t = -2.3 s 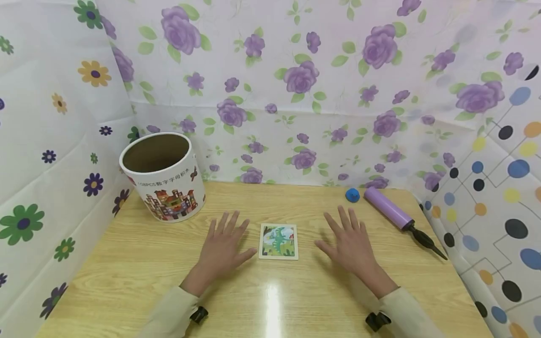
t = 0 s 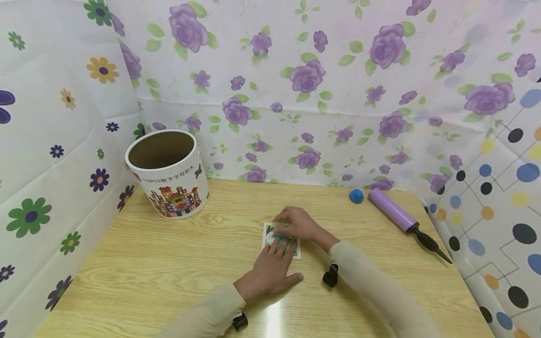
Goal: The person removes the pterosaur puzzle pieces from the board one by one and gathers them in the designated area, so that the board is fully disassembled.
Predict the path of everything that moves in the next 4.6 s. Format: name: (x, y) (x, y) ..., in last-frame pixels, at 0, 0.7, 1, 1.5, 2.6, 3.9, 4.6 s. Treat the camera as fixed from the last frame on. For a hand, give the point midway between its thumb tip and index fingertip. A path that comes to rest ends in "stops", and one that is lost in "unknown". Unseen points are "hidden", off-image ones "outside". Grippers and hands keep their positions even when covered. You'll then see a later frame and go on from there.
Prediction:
dark green and white corner puzzle piece: (270, 229) (270, 229) (272, 229) (273, 228) (273, 228) (293, 217) (311, 219)
right hand: (270, 225) (267, 228) (266, 228) (266, 229) (266, 227) (291, 211) (307, 211)

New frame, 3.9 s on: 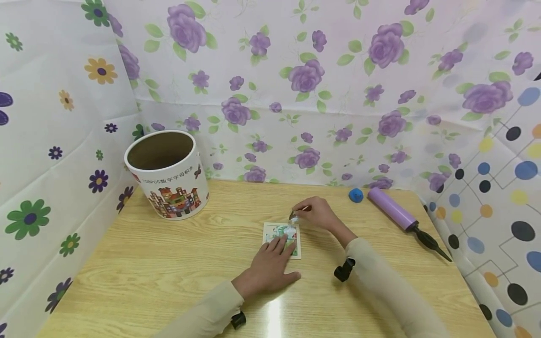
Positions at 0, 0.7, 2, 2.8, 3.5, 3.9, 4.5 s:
dark green and white corner puzzle piece: (293, 217) (311, 218) stops
right hand: (291, 210) (307, 211) (300, 211) (278, 221) stops

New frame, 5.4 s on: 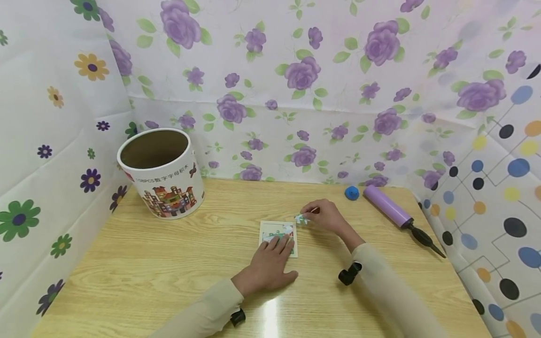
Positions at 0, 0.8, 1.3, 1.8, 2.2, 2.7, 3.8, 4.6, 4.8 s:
teal and white edge puzzle piece: (302, 219) (319, 221) stops
right hand: (298, 213) (315, 215) (316, 212) (314, 212) (301, 213) (286, 219) (284, 227) (285, 223) (286, 222)

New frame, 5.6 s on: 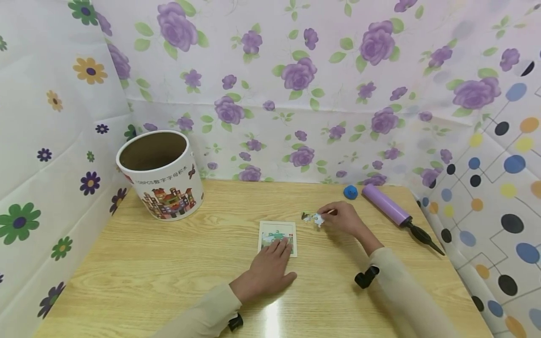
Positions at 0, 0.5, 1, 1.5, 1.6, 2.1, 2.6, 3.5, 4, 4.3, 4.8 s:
pale blue corner puzzle piece with red mark: (319, 220) (331, 219) stops
right hand: (315, 213) (327, 212) (329, 212) (328, 211) (327, 210) (313, 210) (287, 216) (267, 230) stops

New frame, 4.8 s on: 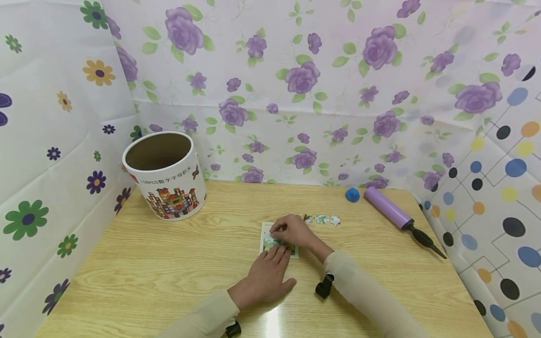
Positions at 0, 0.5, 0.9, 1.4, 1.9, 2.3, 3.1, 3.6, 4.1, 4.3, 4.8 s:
pale blue and white edge puzzle piece: (270, 238) (271, 235) (282, 231) (303, 227) (309, 230) (309, 230) hidden hidden hidden hidden hidden
right hand: (267, 232) (268, 229) (280, 222) (301, 220) (307, 224) (306, 225) (294, 224) (279, 229) (276, 231) stops

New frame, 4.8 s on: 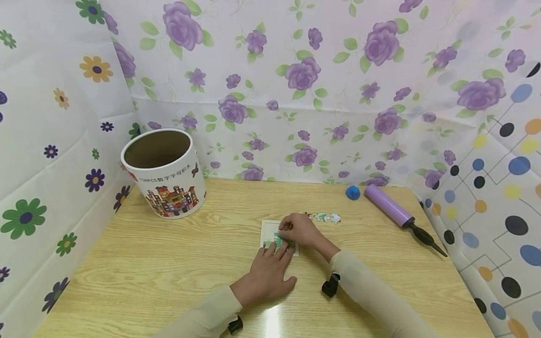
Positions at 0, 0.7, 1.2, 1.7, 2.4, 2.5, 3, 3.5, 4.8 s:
teal pterosaur body puzzle piece: (280, 238) (281, 236) (300, 227) (317, 229) (323, 231) (323, 231) (323, 231) (322, 232) hidden
right hand: (276, 230) (277, 226) (297, 218) (315, 219) (319, 223) (318, 223) (318, 222) (310, 219) (282, 231)

